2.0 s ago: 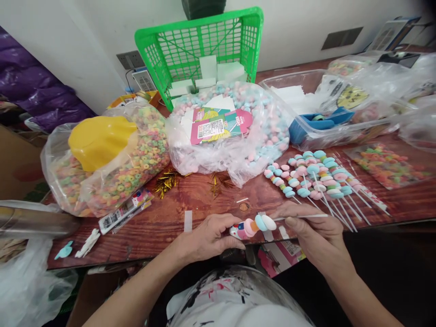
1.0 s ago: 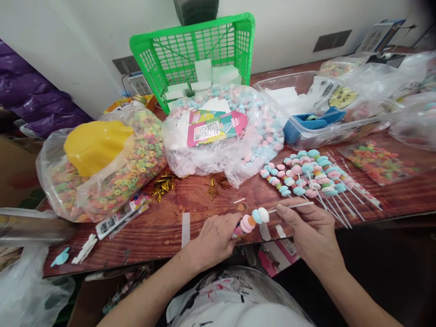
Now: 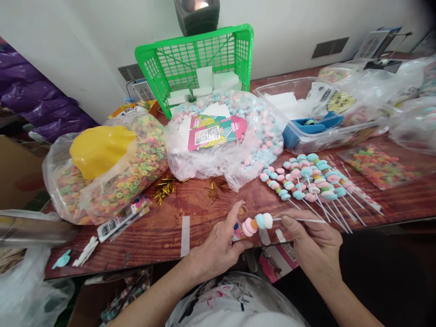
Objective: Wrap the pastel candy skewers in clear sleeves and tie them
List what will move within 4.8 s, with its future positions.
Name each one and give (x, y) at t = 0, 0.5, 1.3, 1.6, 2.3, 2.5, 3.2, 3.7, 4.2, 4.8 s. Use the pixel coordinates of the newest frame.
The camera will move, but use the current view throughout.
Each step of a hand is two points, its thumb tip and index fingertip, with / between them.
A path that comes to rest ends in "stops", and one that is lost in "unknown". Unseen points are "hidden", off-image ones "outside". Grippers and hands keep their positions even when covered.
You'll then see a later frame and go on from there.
pastel candy skewer: (255, 224) (257, 232) (253, 224) (249, 234) (238, 239) (238, 238) (243, 229) (239, 236) (236, 235) (234, 239)
clear printed sleeve: (238, 233) (243, 253) (235, 233) (234, 247) (227, 246) (229, 244) (232, 241) (224, 248) (224, 245) (225, 243)
left hand: (248, 246)/(239, 203) (262, 289)/(259, 212) (240, 240)/(241, 239) (254, 283)/(241, 261) (254, 276)/(237, 253) (256, 263)/(242, 250) (258, 265)/(244, 239) (231, 286)/(239, 266) (248, 281)/(231, 256) (249, 271)/(233, 251)
right hand: (283, 218)/(282, 217) (279, 207)/(277, 211) (287, 216)/(283, 212) (280, 223)/(273, 222) (265, 226)/(261, 227) (264, 225)/(260, 226) (269, 217)/(266, 215) (273, 221)/(265, 217) (261, 218)/(254, 218) (261, 228)/(250, 230)

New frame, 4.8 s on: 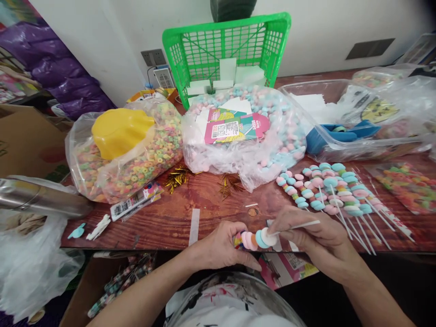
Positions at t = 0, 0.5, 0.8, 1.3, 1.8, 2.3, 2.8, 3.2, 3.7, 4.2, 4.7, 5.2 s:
pastel candy skewer: (255, 241) (246, 241) (244, 241) (249, 240) (246, 236) (230, 254) (225, 263) (221, 269) (195, 232) (189, 228) (221, 225) (240, 237)
clear printed sleeve: (238, 242) (241, 243) (243, 242) (249, 241) (246, 237) (229, 258) (222, 266) (218, 272) (194, 234) (188, 231) (220, 228) (239, 238)
gold twist tie: hidden hidden hidden hidden hidden hidden hidden hidden hidden hidden (246, 193) (251, 220)
left hand: (264, 276)/(246, 251) (267, 277)/(258, 245) (265, 274)/(249, 254) (252, 232)/(254, 251) (247, 222)/(255, 215) (250, 233)/(242, 251) (242, 245)/(242, 252) (244, 258)/(240, 270) (204, 220)/(203, 233) (196, 209)/(200, 215) (232, 204)/(235, 202) (252, 229)/(254, 234)
right hand: (285, 234)/(274, 234) (257, 233)/(254, 240) (256, 234)/(258, 239) (254, 226)/(241, 222) (255, 226)/(249, 229) (264, 235)/(244, 228) (252, 238)/(252, 245) (254, 254)/(243, 254) (234, 188)/(229, 191) (233, 179)/(229, 184) (251, 194)/(247, 198) (266, 214)/(255, 209)

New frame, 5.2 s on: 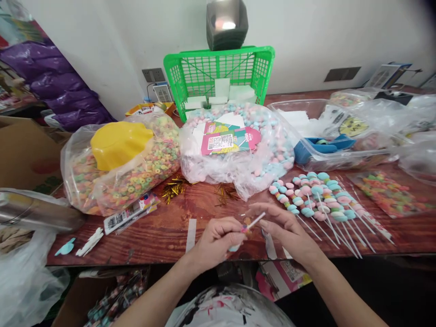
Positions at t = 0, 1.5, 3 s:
pastel candy skewer: (236, 243) (224, 241) hidden
clear printed sleeve: (235, 245) (224, 242) hidden
gold twist tie: (246, 227) (224, 222) hidden
left hand: (247, 236)/(249, 241) (231, 226)/(232, 240) (232, 227)/(236, 205)
right hand: (259, 221)/(250, 217) (238, 229)/(236, 231) (237, 203)/(235, 209)

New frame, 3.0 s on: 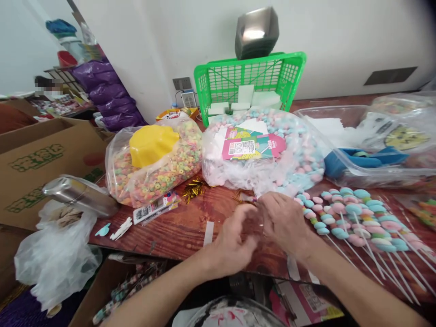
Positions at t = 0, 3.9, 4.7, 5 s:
left hand: (254, 235)/(260, 212) (181, 215)/(192, 200) (244, 243)/(255, 249) (248, 236)/(253, 247)
right hand: (260, 210)/(258, 216) (325, 299)/(308, 282) (355, 272)/(337, 264) (380, 225)/(355, 219)

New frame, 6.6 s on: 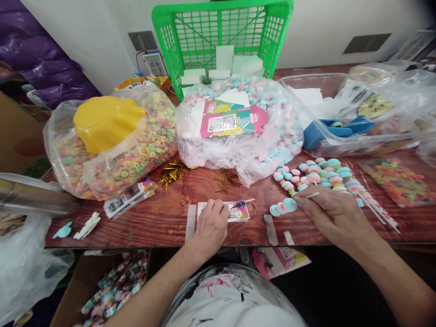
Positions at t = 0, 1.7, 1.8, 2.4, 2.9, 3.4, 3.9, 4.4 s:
pastel candy skewer: (285, 207) (251, 223) (252, 223) (261, 226) (260, 235) (253, 234) (261, 229) (258, 231)
clear printed sleeve: hidden (224, 223) (229, 220) (243, 230) (250, 244) (247, 241) (251, 232) (252, 234)
left hand: (224, 215)/(227, 216) (226, 216)/(226, 222) (227, 216)/(227, 223) (264, 256)/(263, 228) (285, 266)/(271, 235) (278, 259)/(268, 203) (273, 270)/(258, 250) (281, 267)/(272, 244)
right hand: (300, 198)/(297, 204) (289, 221)/(280, 216) unknown

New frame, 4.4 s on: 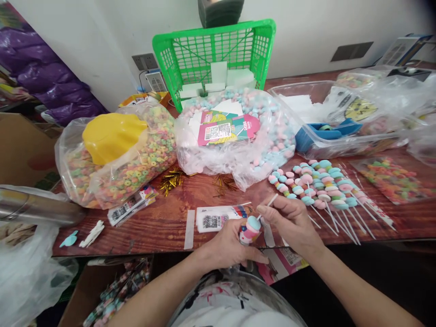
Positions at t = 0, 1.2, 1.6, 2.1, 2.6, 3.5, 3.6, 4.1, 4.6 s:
pastel candy skewer: (250, 231) (228, 237) (242, 231) (239, 247) (219, 249) (189, 251) (186, 252) (181, 245) (209, 208)
clear printed sleeve: (247, 235) (226, 241) (242, 236) (238, 250) (243, 253) (211, 231) (184, 254) (180, 248) (208, 210)
left hand: (274, 265)/(266, 245) (237, 213)/(241, 220) (246, 219)/(248, 234) (250, 217)/(252, 227) (251, 239)/(245, 250) (211, 233)/(210, 247) (200, 227)/(201, 239) (189, 220)/(193, 228) (220, 186)/(221, 186)
right hand: (259, 208)/(261, 221) (250, 214)/(247, 205) (252, 221)/(244, 223) (264, 221)/(251, 209) (253, 229)/(250, 233) (226, 208)/(228, 217) (224, 197)/(223, 202) (220, 183)/(221, 188) (223, 183)/(226, 186)

